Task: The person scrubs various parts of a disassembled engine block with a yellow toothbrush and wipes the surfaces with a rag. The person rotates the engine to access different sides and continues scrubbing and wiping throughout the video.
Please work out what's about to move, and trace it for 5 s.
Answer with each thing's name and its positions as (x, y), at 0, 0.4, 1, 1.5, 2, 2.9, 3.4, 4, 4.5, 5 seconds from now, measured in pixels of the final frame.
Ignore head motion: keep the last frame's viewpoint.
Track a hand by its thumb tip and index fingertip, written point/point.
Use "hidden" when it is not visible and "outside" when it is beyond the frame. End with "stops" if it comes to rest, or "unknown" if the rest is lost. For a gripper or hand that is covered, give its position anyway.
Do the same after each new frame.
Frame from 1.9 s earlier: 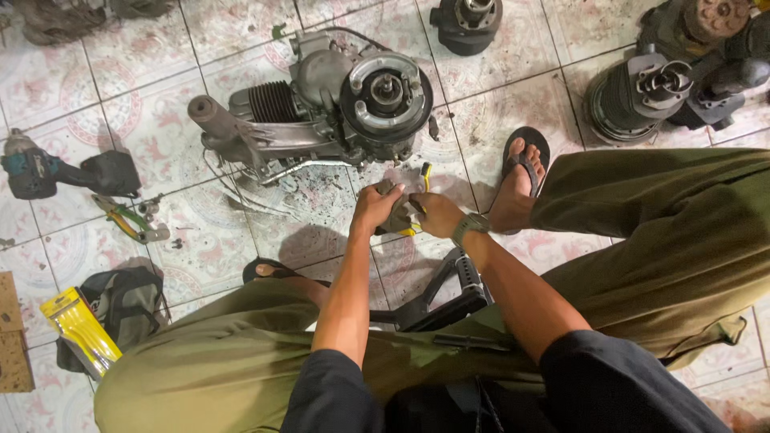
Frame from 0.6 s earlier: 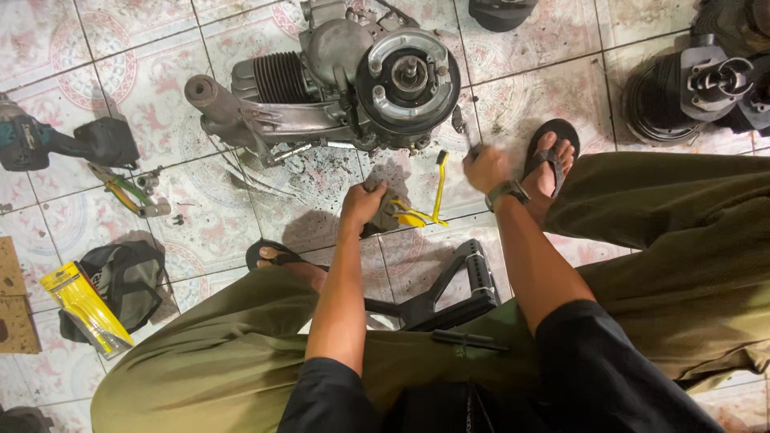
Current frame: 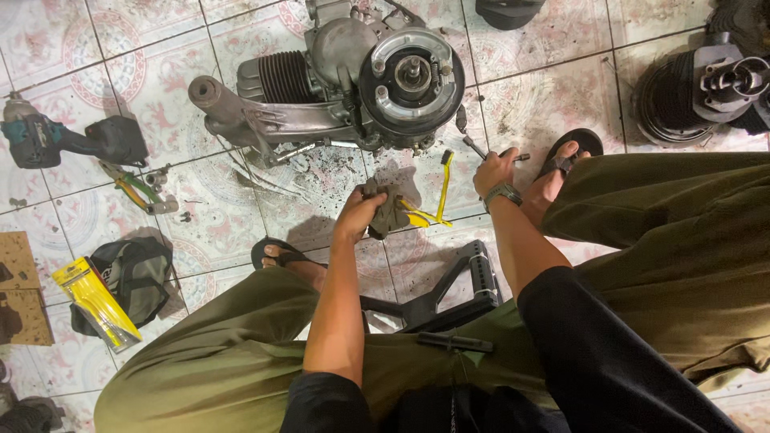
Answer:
dirty grey-brown rag: (384, 209) (362, 220) (212, 118) (204, 99) (200, 96) (209, 94) (207, 88) (209, 94) stops
yellow toothbrush-style brush: (445, 185) (448, 184) (393, 202) (364, 179) (360, 176) (324, 207) (306, 214) (288, 238) (263, 224) (252, 220)
left hand: (386, 199)/(376, 193) (374, 204)/(363, 200) (234, 113)/(203, 96) (218, 103)/(189, 86) (216, 99)/(187, 84) (220, 100)/(191, 84) (221, 96)/(192, 82) (224, 99)/(183, 75) (222, 101)/(181, 70) (224, 103)/(179, 70)
right hand: (481, 169)/(487, 166) (438, 185)/(454, 186) (448, 161)/(459, 161) (439, 149)/(445, 159) (446, 149)/(450, 154) (428, 163)/(439, 164) (429, 160)/(437, 162) (417, 170)/(426, 169) (413, 160)/(411, 167) (416, 166)/(412, 164)

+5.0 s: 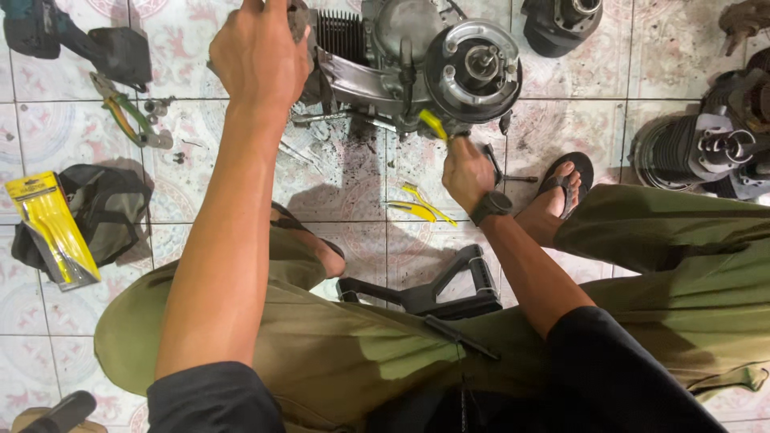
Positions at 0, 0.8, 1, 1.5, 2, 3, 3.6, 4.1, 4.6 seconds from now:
left hand: (304, 35)/outside (310, 30)/(284, 10) (311, 34)/(286, 9) (306, 26)/(283, 2) (305, 28)/outside (305, 26)/outside (306, 30)/outside (307, 31)/outside (314, 33)/outside
right hand: (456, 156)/(453, 153) (447, 152)/(442, 154) (442, 150)/(441, 155) (447, 161)/(445, 156) (458, 158)/(459, 160) (451, 149)/(453, 150) (448, 155)/(447, 153) (455, 149)/(453, 142) (445, 151)/(442, 145)

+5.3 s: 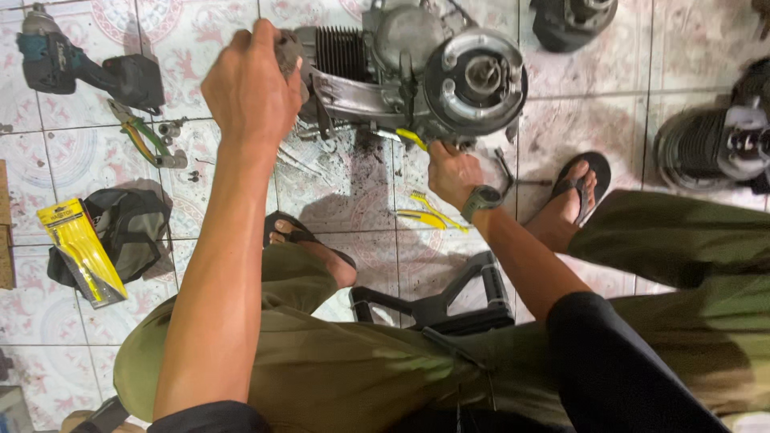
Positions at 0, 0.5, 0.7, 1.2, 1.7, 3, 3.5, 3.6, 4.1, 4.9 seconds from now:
yellow toothbrush-style brush: (417, 141) (432, 143) (407, 141) (436, 145) (432, 141) (452, 157) (450, 145) (449, 158) (451, 144) (449, 138)
right hand: (439, 159)/(433, 156) (454, 161)/(449, 150) (433, 156)/(427, 157) (462, 159)/(450, 145) (453, 166)/(442, 136) (469, 178)/(472, 175) (472, 166)/(467, 162) (466, 176)/(469, 175) (474, 171)/(466, 155) (467, 160)/(468, 159)

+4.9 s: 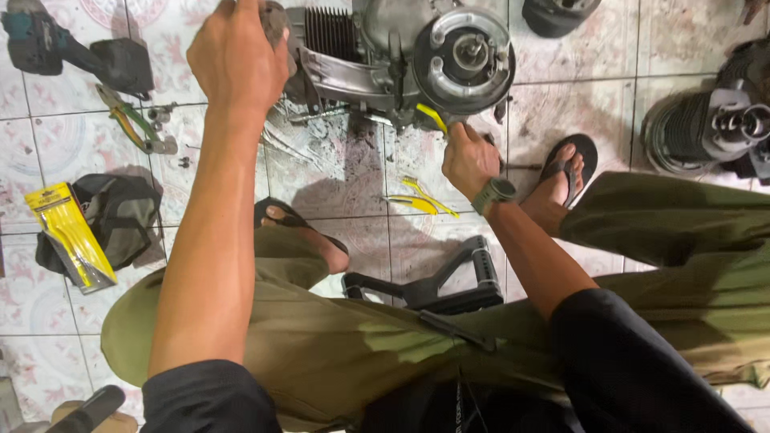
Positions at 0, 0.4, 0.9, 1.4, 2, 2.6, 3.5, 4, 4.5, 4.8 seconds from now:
dirty grey-brown rag: (273, 25) (272, 22) (272, 25) (280, 35) (279, 37) (278, 40) hidden hidden hidden hidden
yellow toothbrush-style brush: (437, 119) (440, 126) (429, 122) (431, 124) (425, 116) (423, 133) (423, 118) (430, 125) (467, 115) (466, 108)
left hand: (282, 32)/outside (286, 34)/outside (280, 37)/outside (281, 42)/(265, 25) (281, 34)/(259, 28) (280, 53)/(255, 21) (289, 70)/(264, 47) (287, 44)/(269, 52) (276, 54)/(255, 59) (285, 35)/(262, 36)
right hand: (454, 142)/(455, 140) (452, 154)/(453, 151) (438, 151)/(437, 149) (431, 147)/(432, 141) (422, 146)/(423, 139) (418, 149)/(418, 146) (417, 130)/(419, 128) (417, 141)/(420, 131) (472, 122)/(471, 125) (482, 124)/(479, 127)

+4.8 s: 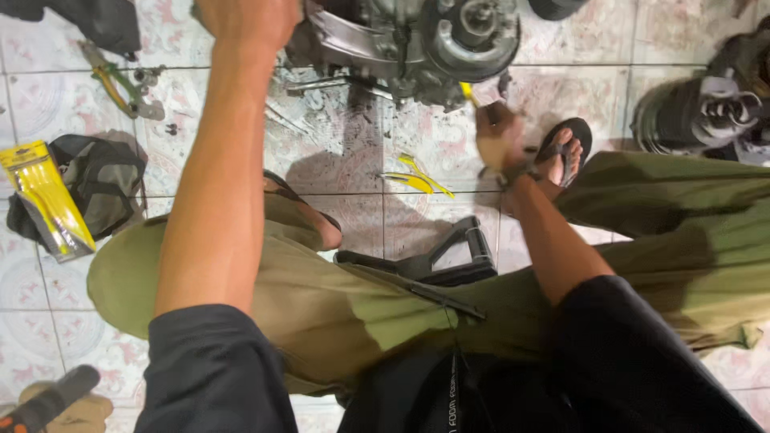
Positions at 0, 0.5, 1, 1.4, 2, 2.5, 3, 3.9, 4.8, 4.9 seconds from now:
dirty grey-brown rag: hidden outside outside outside (404, 47) (411, 94) (413, 101) stops
yellow toothbrush-style brush: (469, 94) (460, 113) (456, 107) (456, 110) stops
left hand: (296, 2)/(272, 0) outside outside outside (405, 45)/(407, 14) (400, 111)/(429, 53) (388, 80)/(427, 54) (406, 113)/(431, 60) (395, 92)/(429, 62) (402, 103)/(429, 61)
right hand: (484, 111)/(481, 114) (458, 125)/(456, 124) (452, 121)/(450, 120) (451, 123)/(452, 118) (457, 133)/(445, 134) (441, 135)/(444, 130) (449, 130)/(448, 130) (445, 133)/(446, 134) (453, 137)/(452, 141) (455, 135)/(453, 138)

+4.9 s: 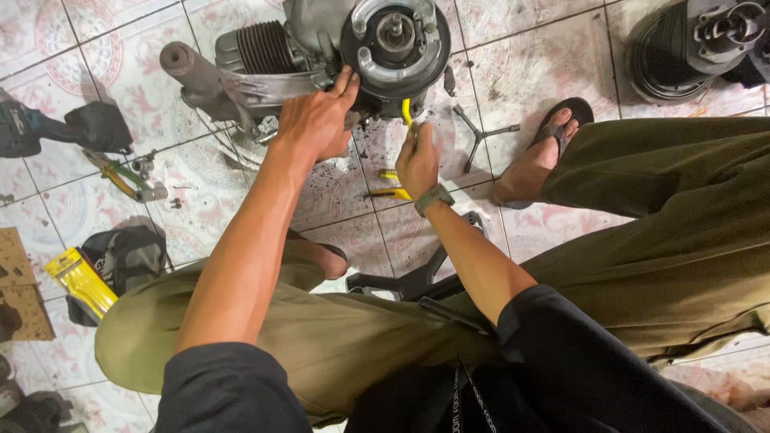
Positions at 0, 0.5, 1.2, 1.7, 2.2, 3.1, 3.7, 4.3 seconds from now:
yellow toothbrush-style brush: (408, 115) (413, 117) (412, 113) (413, 117) (418, 112) (399, 134) (424, 125) (435, 114)
right hand: (413, 135)/(412, 139) (417, 141)/(418, 149) (414, 128)/(414, 131) (415, 144)/(415, 140) (417, 135)/(413, 134) (401, 156)/(402, 153) (427, 146)/(430, 145) (451, 114)/(453, 109)

